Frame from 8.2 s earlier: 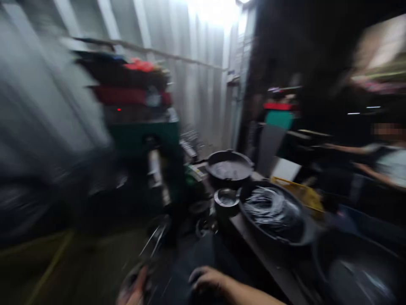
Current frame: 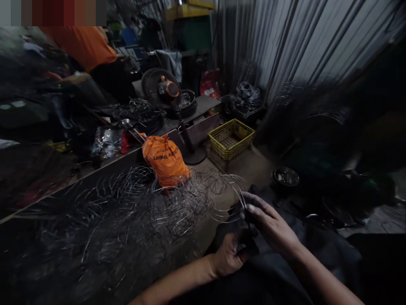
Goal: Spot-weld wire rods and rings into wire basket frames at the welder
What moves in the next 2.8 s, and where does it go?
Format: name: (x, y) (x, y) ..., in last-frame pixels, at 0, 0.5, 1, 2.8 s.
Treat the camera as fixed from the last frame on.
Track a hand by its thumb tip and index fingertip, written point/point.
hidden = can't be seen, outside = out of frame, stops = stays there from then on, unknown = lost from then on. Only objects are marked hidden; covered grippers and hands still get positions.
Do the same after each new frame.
wire basket frame with long loop: (233, 206) (244, 203) (253, 201) (265, 232)
left hand: (257, 254)/(260, 237) (231, 180)/(230, 169) (240, 182)/(242, 178) (259, 195)/(261, 206)
right hand: (252, 205)/(243, 195) (268, 189)/(252, 188) (290, 181)/(277, 185) (314, 220)/(312, 227)

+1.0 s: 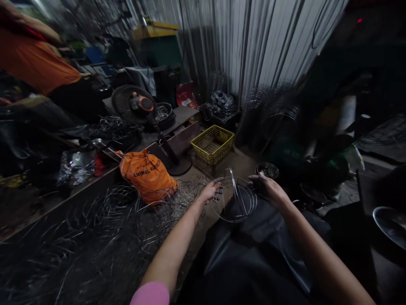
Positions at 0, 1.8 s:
wire basket frame with long loop: (234, 197) (243, 222)
left hand: (221, 183)/(223, 179) (237, 190)/(240, 200)
right hand: (258, 173)/(250, 179) (275, 200)/(277, 208)

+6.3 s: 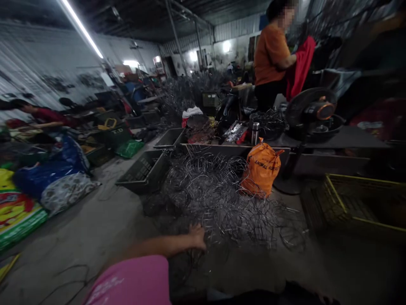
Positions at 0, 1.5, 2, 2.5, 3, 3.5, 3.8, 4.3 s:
left hand: (207, 256)/(210, 232) (248, 266)/(250, 260) outside unknown

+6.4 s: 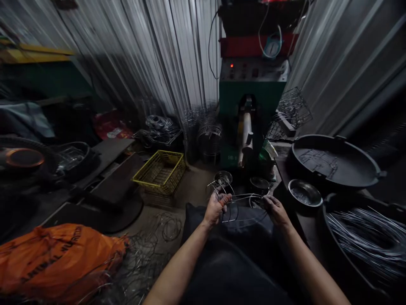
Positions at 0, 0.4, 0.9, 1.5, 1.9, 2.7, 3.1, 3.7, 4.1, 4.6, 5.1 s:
curved wire basket frame: (224, 202) (228, 207) (226, 208) (222, 208) (222, 209) (229, 189) (236, 182) (236, 178) stops
long bent wire loop: (247, 199) (248, 203) (244, 211) (240, 212) (240, 211) (248, 183) (253, 176) (253, 173) stops
left hand: (231, 195)/(225, 186) (236, 202)/(228, 190) (234, 209)/(228, 193) (233, 211)/(224, 195) (231, 210)/(226, 200) (237, 191)/(232, 183) (242, 183)/(237, 177) (242, 180)/(237, 173) stops
right hand: (266, 198)/(264, 199) (266, 202)/(264, 203) (250, 210)/(249, 212) (248, 209)/(247, 212) (248, 206)/(247, 208) (257, 177)/(255, 178) (261, 171)/(259, 172) (261, 167)/(259, 169) (261, 167)/(259, 168) (260, 167)/(258, 169) (251, 183)/(250, 179)

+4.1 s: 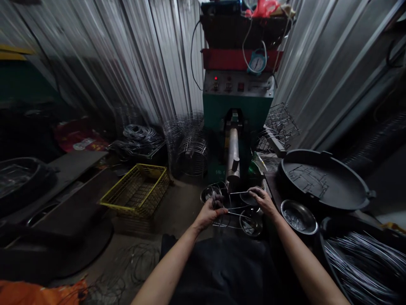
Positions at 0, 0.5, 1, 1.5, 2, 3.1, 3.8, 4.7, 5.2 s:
curved wire basket frame: (222, 208) (222, 208) (223, 209) (223, 207) (223, 205) (223, 204) (225, 208) (214, 258) (219, 266)
long bent wire loop: (242, 200) (241, 199) (243, 199) (242, 199) (240, 199) (239, 195) (242, 199) (230, 218) (238, 213)
left hand: (228, 210)/(224, 198) (228, 209)/(223, 197) (227, 210)/(224, 197) (225, 201)/(223, 195) (224, 198)/(223, 194) (224, 192)/(224, 190) (223, 197)/(222, 192) (188, 237)/(196, 234) (187, 231)/(205, 238)
right hand: (250, 192)/(248, 193) (250, 192)/(247, 193) (239, 215)/(238, 209) (249, 202)/(246, 201) (246, 200)/(244, 200) (247, 195)/(244, 195) (247, 200)/(245, 199) (278, 244)/(270, 244) (264, 242)/(260, 239)

